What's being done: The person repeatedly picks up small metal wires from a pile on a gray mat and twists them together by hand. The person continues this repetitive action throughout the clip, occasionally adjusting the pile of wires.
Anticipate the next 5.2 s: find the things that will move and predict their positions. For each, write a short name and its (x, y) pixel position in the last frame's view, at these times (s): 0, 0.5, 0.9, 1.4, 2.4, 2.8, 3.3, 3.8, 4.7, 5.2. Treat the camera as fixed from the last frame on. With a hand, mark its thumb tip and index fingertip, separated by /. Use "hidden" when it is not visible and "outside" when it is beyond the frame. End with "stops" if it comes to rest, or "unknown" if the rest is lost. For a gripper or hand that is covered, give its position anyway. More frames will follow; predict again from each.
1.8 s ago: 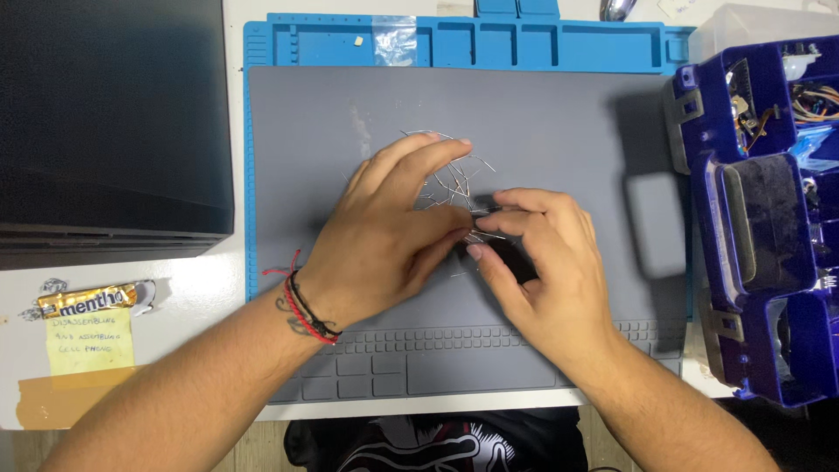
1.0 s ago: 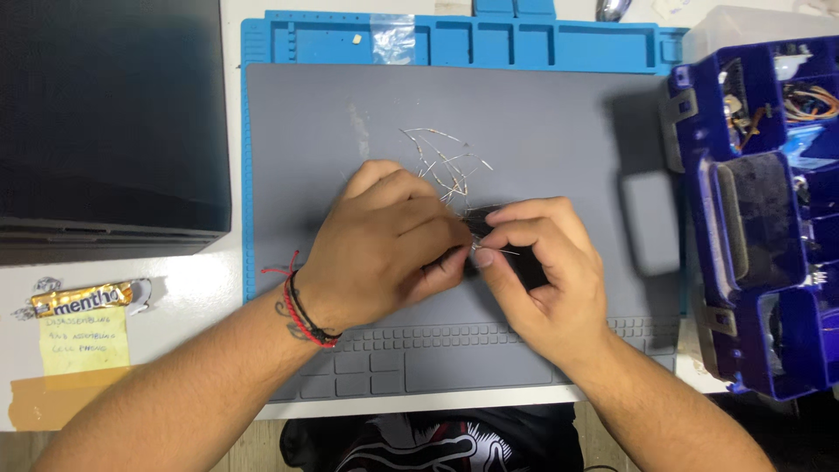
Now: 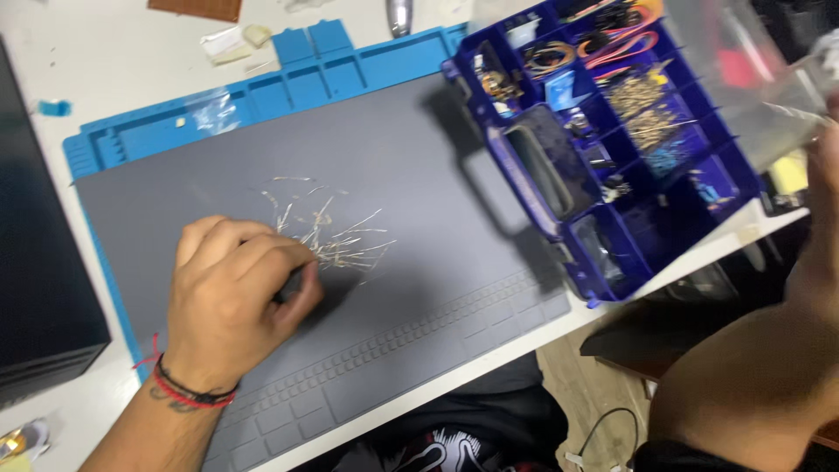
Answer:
tangled pile of thin metal wires: (321, 244) (328, 252) (291, 262) (296, 238) (315, 253) (313, 261) (277, 275) (126, 282) (167, 266) (280, 248)
thin wire resistor: hidden hidden hidden hidden hidden hidden hidden (316, 268) (333, 259) (705, 108)
left hand: (308, 255)/(305, 269) (307, 253)/(307, 263) (280, 258)/(299, 252) (288, 270)/(309, 254) (318, 259)/(318, 257) (317, 254)/(315, 250) (306, 251)/(310, 256) (279, 259)/(298, 274) (296, 264)/(305, 262) (318, 266)/(319, 267)
right hand: (817, 138)/(805, 106) (698, 103)/(722, 59) (398, 299)/(386, 254) (342, 246)/(350, 254) (697, 117)/(727, 65) (713, 91)/(739, 64) (548, 234)/(559, 208) (318, 268)/(324, 258) (346, 255)/(353, 255) (736, 114)/(730, 103)

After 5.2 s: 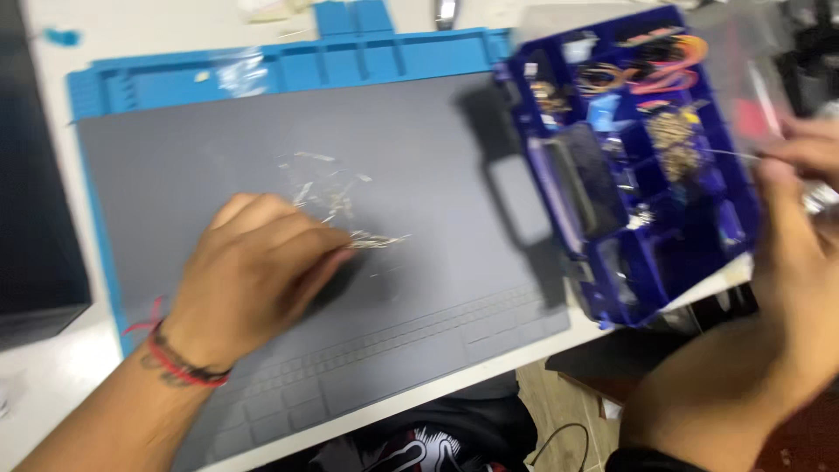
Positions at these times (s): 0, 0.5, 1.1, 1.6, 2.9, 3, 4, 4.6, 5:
tangled pile of thin metal wires: (341, 228) (349, 231) (321, 229) stops
thin wire resistor: hidden hidden hidden (371, 260) (376, 260) (376, 260) (379, 260) (451, 308) (699, 162)
left hand: (347, 250)/(346, 251) (357, 261)/(351, 254) (369, 258)/(365, 268) (357, 255)/(357, 257) (349, 256)/(364, 257) (345, 253)/(364, 260) (359, 265)/(356, 263) (350, 257)/(350, 252) (347, 243)/(335, 255)
right hand: (773, 165)/(767, 154) (694, 198)/(712, 159) (416, 229)/(390, 226) (376, 259)/(379, 256) (392, 249)/(388, 256) (396, 248)/(387, 257) (383, 269)/(382, 253) (462, 320)/(482, 319) (713, 166)/(709, 166)

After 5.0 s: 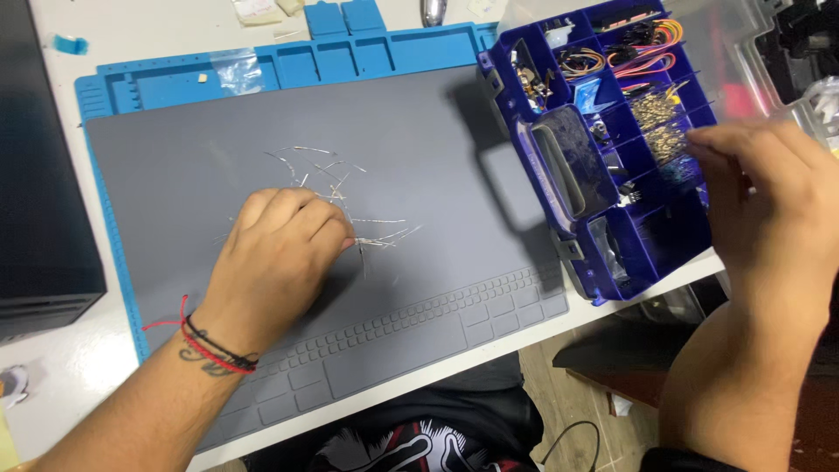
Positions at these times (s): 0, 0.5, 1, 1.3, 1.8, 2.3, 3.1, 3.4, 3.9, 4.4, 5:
thin wire resistor: hidden hidden hidden hidden (348, 197) (400, 194) (364, 227) (388, 208) (365, 235) stops
left hand: (345, 230)/(335, 242) (337, 234)/(364, 232) (344, 231)/(339, 243) (320, 225)/(337, 230) (325, 208)/(334, 199) (356, 237)/(354, 209) (354, 229)/(352, 233) (347, 228)/(343, 222) (356, 229)/(357, 233) (356, 234)/(360, 237) (354, 238)/(361, 238)
right hand: (696, 140)/(692, 140) (451, 262)/(449, 242) (404, 223)/(423, 241) (423, 223)/(428, 215) (391, 226)/(387, 219) (418, 191)/(418, 192) (384, 217)/(387, 224) (405, 207)/(403, 207) (382, 225)/(380, 229) (381, 232)/(380, 219) (381, 231)/(386, 229)

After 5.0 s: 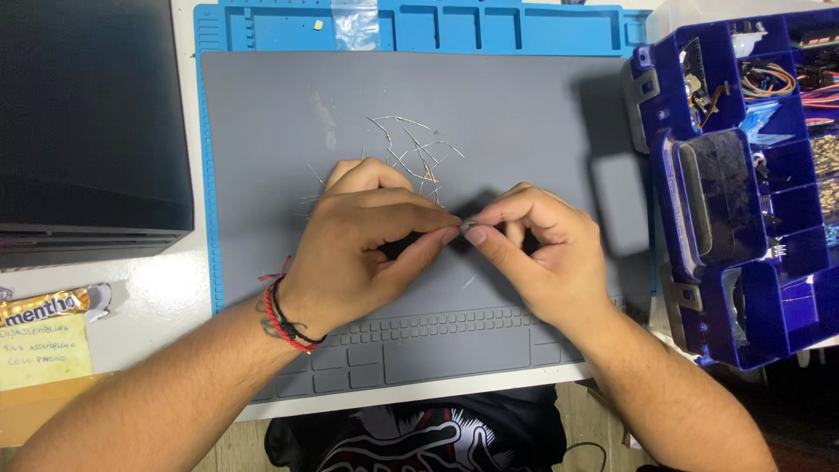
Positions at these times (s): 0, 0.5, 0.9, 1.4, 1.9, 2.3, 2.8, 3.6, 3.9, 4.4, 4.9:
thin wire resistor: (463, 226) (438, 200) (443, 188) (447, 189) (449, 189) (467, 207) (459, 206) (467, 221) (474, 223) (496, 261) outside
left hand: (450, 233)/(457, 234) (425, 204)/(433, 206) (423, 195)/(429, 201) (426, 197)/(432, 199) (428, 198)/(433, 202) (446, 220)/(456, 217) (441, 212)/(448, 216) (452, 228)/(464, 228) (455, 234)/(470, 234) (473, 265)/(478, 271) (406, 213)/(411, 205)
right hand: (472, 228)/(479, 227) (464, 231)/(466, 223) (449, 247)/(437, 241) (442, 245)/(441, 239) (451, 240)/(451, 247) (469, 221)/(469, 225) (466, 225)/(473, 213) (466, 229)/(473, 224) (470, 228)/(470, 214) (513, 255)/(514, 251) outside

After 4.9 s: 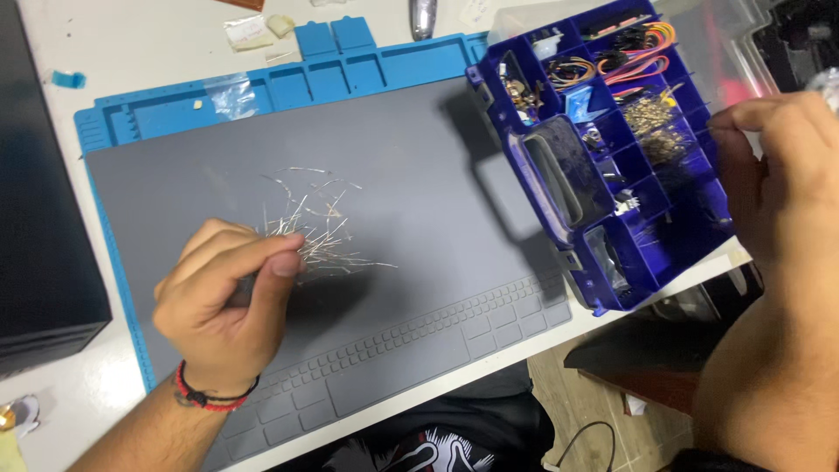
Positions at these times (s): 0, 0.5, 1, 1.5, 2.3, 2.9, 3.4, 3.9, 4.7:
thin wire resistor: hidden hidden hidden (348, 245) (338, 235) (339, 237) (323, 226) (339, 238) (342, 230)
left hand: (290, 251)/(297, 243) (212, 238)/(267, 249) (277, 231)/(281, 265) (336, 249)/(340, 237) (316, 237)/(325, 240) (325, 240)/(326, 241) (317, 236)/(320, 223) (329, 245)/(333, 232) (323, 240)/(330, 231)
right hand: (723, 123)/(721, 126) (522, 243)/(508, 215) (373, 259)/(392, 265) (372, 251)/(376, 243) (351, 231)/(358, 233) (357, 233)/(364, 234) (369, 228)/(379, 221) (356, 235)/(351, 235) (360, 221)/(360, 224)

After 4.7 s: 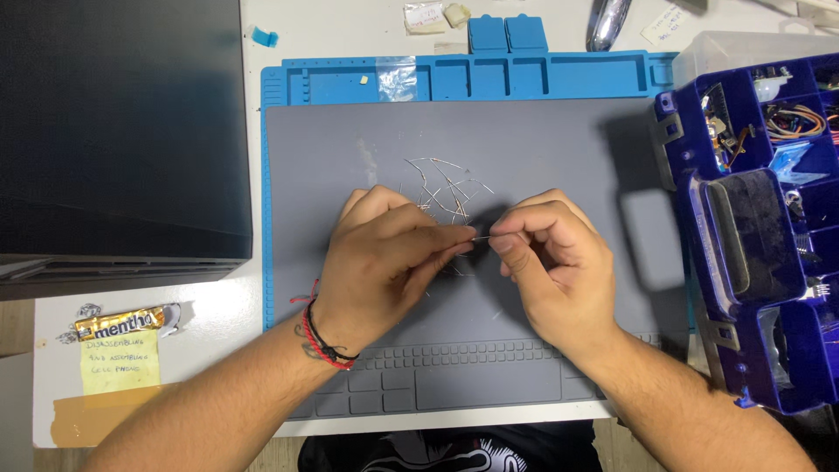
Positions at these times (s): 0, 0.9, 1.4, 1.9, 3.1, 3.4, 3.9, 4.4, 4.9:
left hand: (462, 242)/(473, 236) (472, 260)/(476, 255) (471, 260)/(467, 256) (457, 239)/(449, 256) (456, 254)/(444, 231) (425, 241)/(441, 218) (421, 205)/(424, 200) (427, 227)/(439, 211) (456, 242)/(464, 245)
right hand: (500, 232)/(500, 235) (486, 244)/(484, 242) outside outside (472, 248)/(476, 244) (464, 253)/(458, 241) (449, 248)/(465, 270) (485, 246)/(487, 257) (477, 248)/(483, 234)

